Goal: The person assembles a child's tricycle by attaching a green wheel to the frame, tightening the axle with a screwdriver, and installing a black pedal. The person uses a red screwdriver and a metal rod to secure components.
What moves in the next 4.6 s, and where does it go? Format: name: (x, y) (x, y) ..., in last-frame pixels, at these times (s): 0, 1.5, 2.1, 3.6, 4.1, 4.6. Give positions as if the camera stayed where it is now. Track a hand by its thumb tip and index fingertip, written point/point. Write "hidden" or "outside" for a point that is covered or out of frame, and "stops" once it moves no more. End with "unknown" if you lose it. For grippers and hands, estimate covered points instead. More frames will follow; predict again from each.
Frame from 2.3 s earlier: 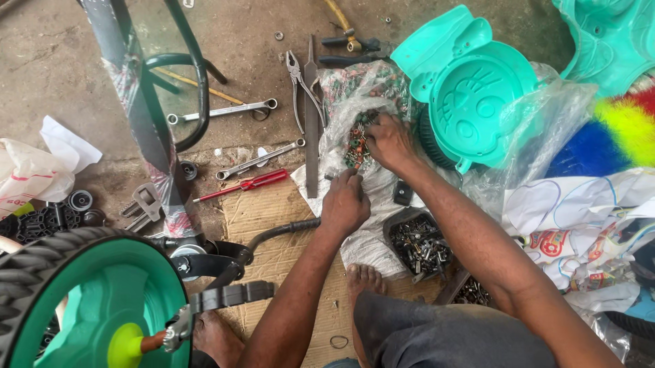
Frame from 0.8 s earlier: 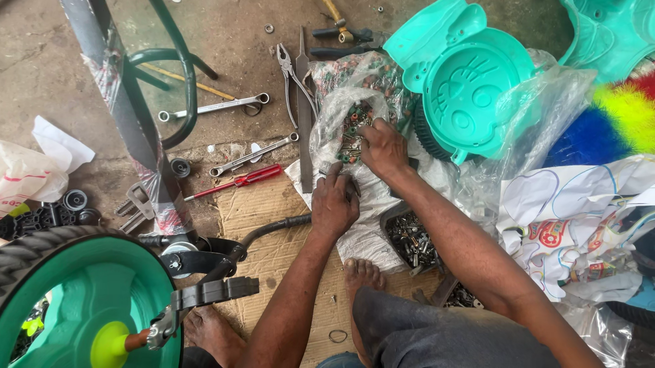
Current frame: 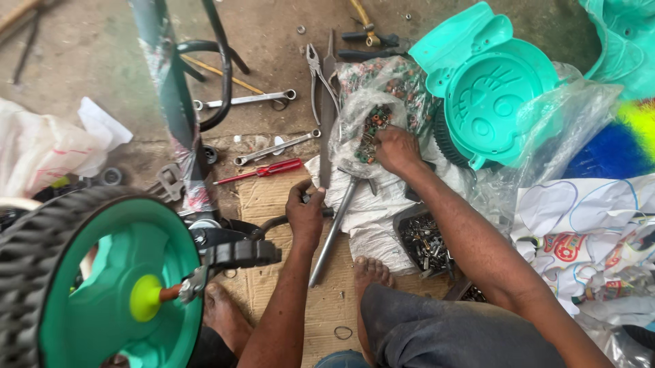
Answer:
black plastic pedal: (244, 254) (270, 226) (257, 240) (265, 232) (271, 246) (279, 251)
small metal nut: hidden (315, 216) hidden (293, 237) (303, 234) hidden
left hand: (321, 190)/(314, 184) (262, 224)/(269, 216) (244, 237)/(261, 222) (263, 248)/(265, 209) (265, 242)/(270, 223) (263, 234)/(277, 227)
right hand: (382, 146)/(376, 144) (326, 217)/(322, 201) (317, 214)/(308, 195) (298, 243)/(303, 239) (307, 241)/(315, 239) (324, 268)/(317, 261)

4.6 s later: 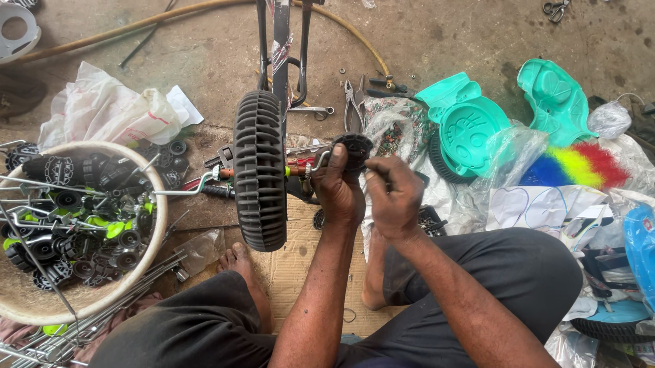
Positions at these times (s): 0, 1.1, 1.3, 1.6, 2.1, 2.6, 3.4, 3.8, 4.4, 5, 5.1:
black plastic pedal: (352, 151) (373, 149) (371, 150) (356, 149) (350, 153) (369, 155) (346, 150) (348, 150) (353, 147) stops
left hand: (337, 148)/(345, 147) (375, 153)/(364, 154) (371, 154)/(360, 157) (354, 155)/(349, 154) (347, 155)/(341, 151) (370, 153)/(368, 146) (338, 144)/(343, 143) (335, 146)/(346, 146) (342, 147)/(352, 148) stops
right hand: (375, 171)/(373, 162) (386, 163)/(389, 143) (379, 161)/(385, 145) (365, 165)/(364, 154) (396, 164)/(389, 150) (416, 134)/(413, 128) (393, 151)/(390, 141) (368, 166)/(367, 162) (369, 161)/(371, 162) (367, 156)/(370, 159) (367, 155)/(370, 159)

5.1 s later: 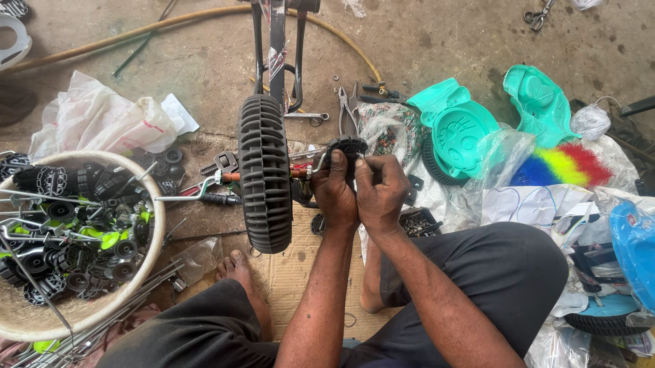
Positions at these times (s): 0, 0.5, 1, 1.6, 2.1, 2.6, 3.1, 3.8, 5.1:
tricycle frame with green wheel: (265, 174) (265, 174) (265, 174) (265, 174) (265, 174) (265, 174) (265, 174) (287, 173) (276, 95)
black plastic pedal: (347, 150) (348, 152) (346, 152) (340, 151) (342, 153) (337, 156) (332, 159) (296, 38) (296, 38)
left hand: (335, 153)/(350, 156) (335, 154)/(350, 152) (334, 154)/(350, 153) (339, 151)/(346, 151) (338, 153)/(348, 152) (349, 161)/(344, 152) (334, 159)/(337, 158) (247, 154)/(228, 149) (285, 145)/(270, 132)
right hand: (361, 162)/(365, 165) (361, 164)/(365, 153) (357, 164)/(364, 163) (358, 162)/(361, 154) (355, 160)/(358, 150) (368, 165)/(365, 146) (360, 161)/(355, 152) (297, 183)/(299, 178) (300, 151)/(299, 145)

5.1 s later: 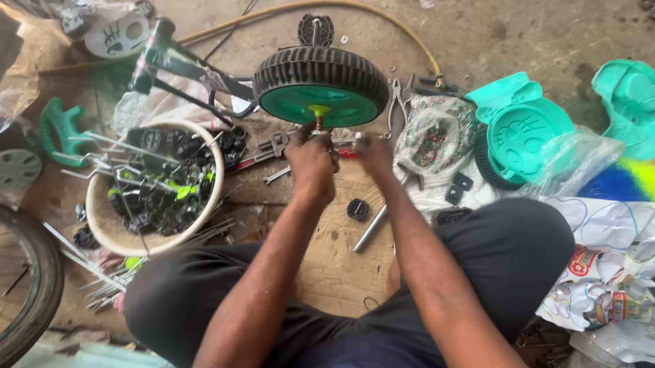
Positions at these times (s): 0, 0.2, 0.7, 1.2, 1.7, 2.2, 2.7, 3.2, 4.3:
black plastic pedal: (358, 210) (352, 219) (358, 165) (342, 199) (332, 198) (333, 200) (337, 203) (326, 204) (325, 174)
left hand: (326, 136)/(318, 123) (337, 145)/(326, 127) (317, 164)/(318, 163) (325, 175)/(332, 185) (321, 176)/(328, 184) (322, 179)/(329, 190) (328, 193)/(332, 190) (319, 206)/(318, 197) (323, 186)/(321, 167)
right hand: (356, 147)/(358, 142) (354, 215)/(361, 197) (356, 171)/(359, 167) (341, 209)/(345, 204) (330, 212)/(332, 209) (327, 213)/(331, 208) (342, 206)/(347, 191) (362, 191)/(352, 192) (369, 184)/(368, 177)

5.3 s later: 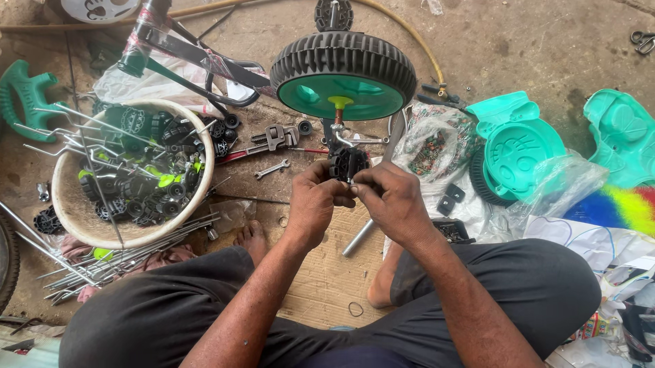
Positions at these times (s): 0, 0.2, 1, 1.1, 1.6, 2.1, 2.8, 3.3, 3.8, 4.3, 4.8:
tricycle frame with green wheel: (343, 77) (343, 77) (343, 77) (343, 77) (343, 77) (343, 77) (343, 77) (343, 77) (347, 77) (334, 96) outside
black plastic pedal: (348, 165) (349, 163) (351, 164) (352, 164) (352, 161) (354, 163) (351, 163) (346, 163) (346, 163) (347, 178) (378, 97)
left hand: (344, 184)/(346, 169) (343, 185)/(347, 169) (347, 183)/(348, 168) (349, 181)/(350, 169) (352, 176)/(353, 172) (350, 180)/(355, 172) (344, 184)/(352, 176) (299, 142)/(308, 142) (252, 76)/(252, 56) (276, 100)/(270, 79) (303, 52)/(296, 52)
right hand: (358, 189)/(359, 181) (360, 190)/(360, 183) (361, 183)/(360, 177) (362, 183)/(360, 178) (363, 176)/(370, 168) (363, 180)/(367, 175) (355, 178)/(362, 178) (390, 144)/(388, 141) (363, 161)/(377, 144) (353, 172)/(349, 163) (479, 148)/(460, 144)

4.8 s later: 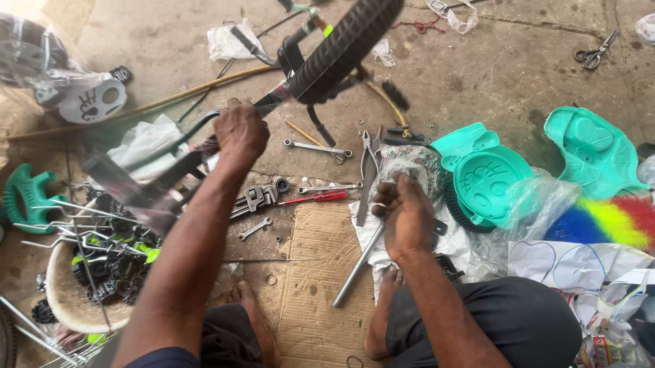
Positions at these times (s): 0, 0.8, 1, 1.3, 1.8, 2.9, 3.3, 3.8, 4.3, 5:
tricycle frame with green wheel: (333, 56) (293, 75) (291, 75) (294, 83) (279, 72) stops
black plastic pedal: (318, 147) (343, 45) stops
left hand: (253, 120)/(248, 121) (314, 189)/(286, 180) (318, 203)/(297, 201) (322, 195)/(301, 198) (339, 229)/(325, 211) (231, 216)/(222, 212) (144, 229)/(138, 211) (174, 298)/(178, 295) (203, 263)/(200, 260) (179, 218)/(181, 219)
right hand: (408, 180)/(394, 178) (375, 193)/(371, 192) (362, 194)/(360, 193) (351, 202)/(350, 201) (384, 174)/(382, 169) (291, 213)/(290, 203) (215, 252)/(207, 229) (237, 205)/(232, 199) (253, 188)/(249, 181) (295, 195)/(291, 184)

